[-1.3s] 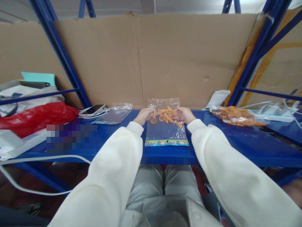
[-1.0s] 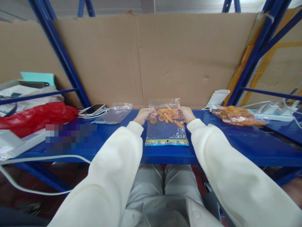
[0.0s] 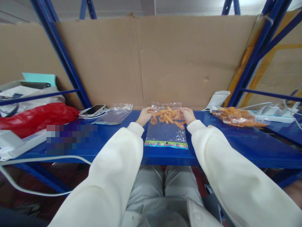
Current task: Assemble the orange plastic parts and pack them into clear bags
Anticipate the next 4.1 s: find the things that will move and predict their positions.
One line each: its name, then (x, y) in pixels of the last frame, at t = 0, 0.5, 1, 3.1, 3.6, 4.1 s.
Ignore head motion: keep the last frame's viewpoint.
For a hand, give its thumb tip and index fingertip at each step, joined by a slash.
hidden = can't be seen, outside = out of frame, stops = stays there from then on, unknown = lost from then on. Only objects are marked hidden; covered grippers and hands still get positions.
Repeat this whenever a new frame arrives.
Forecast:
empty clear bag with colorful header: (167, 125) (172, 117) (182, 108) hidden (114, 114) (114, 113)
left hand: (155, 113)/(156, 109) (159, 114)/(156, 107) (163, 119)/(168, 106) unknown
right hand: (179, 109)/(179, 110) (189, 106)/(189, 107) (198, 104)/(200, 104) (186, 103)/(188, 101) stops

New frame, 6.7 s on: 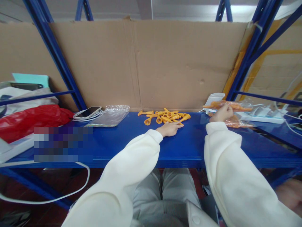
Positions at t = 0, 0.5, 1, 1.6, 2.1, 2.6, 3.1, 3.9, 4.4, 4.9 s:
clear bag of orange plastic parts: (226, 107) (187, 95) (165, 115) (164, 113) (158, 113) (156, 114) (161, 114) (162, 113) (160, 109) (171, 112)
left hand: (178, 128)/(184, 126) (156, 102)/(157, 103) (153, 109)/(153, 109) (157, 108)/(158, 107) (149, 109)/(149, 106) (148, 110)/(149, 107) (149, 110)/(150, 107) (151, 108)/(154, 106) (151, 105)/(150, 102) (158, 111)/(159, 110)
right hand: (226, 106)/(223, 107) (200, 94)/(200, 98) (176, 107)/(179, 109) (178, 106)/(182, 109) (167, 112)/(171, 107) (168, 112)/(170, 111) (175, 108)/(178, 109) (179, 108)/(180, 108) (165, 108)/(167, 106) (175, 106)/(174, 105)

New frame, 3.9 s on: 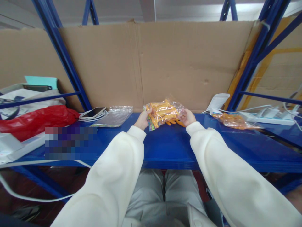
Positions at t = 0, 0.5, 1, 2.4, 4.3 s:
clear bag of orange plastic parts: (164, 113) (162, 110) (172, 112) (167, 111) (168, 113)
left hand: (153, 109)/(156, 106) (153, 105)/(152, 103) (160, 111)/(160, 111) (160, 112)/(160, 111) (157, 108)/(158, 109)
right hand: (181, 109)/(182, 109) (166, 109)/(169, 107) (177, 107)/(176, 105) (173, 110)/(173, 107) (174, 107)/(173, 109)

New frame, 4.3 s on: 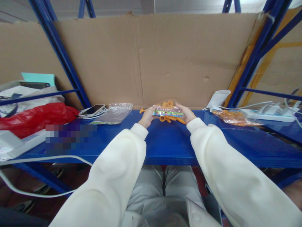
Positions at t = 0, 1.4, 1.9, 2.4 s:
left hand: (156, 105)/(158, 106) (162, 112)/(161, 112) (161, 112)/(161, 107) (158, 108)/(160, 110)
right hand: (174, 104)/(173, 106) (172, 106)/(172, 107) (171, 109)/(170, 105) (173, 107)/(173, 105)

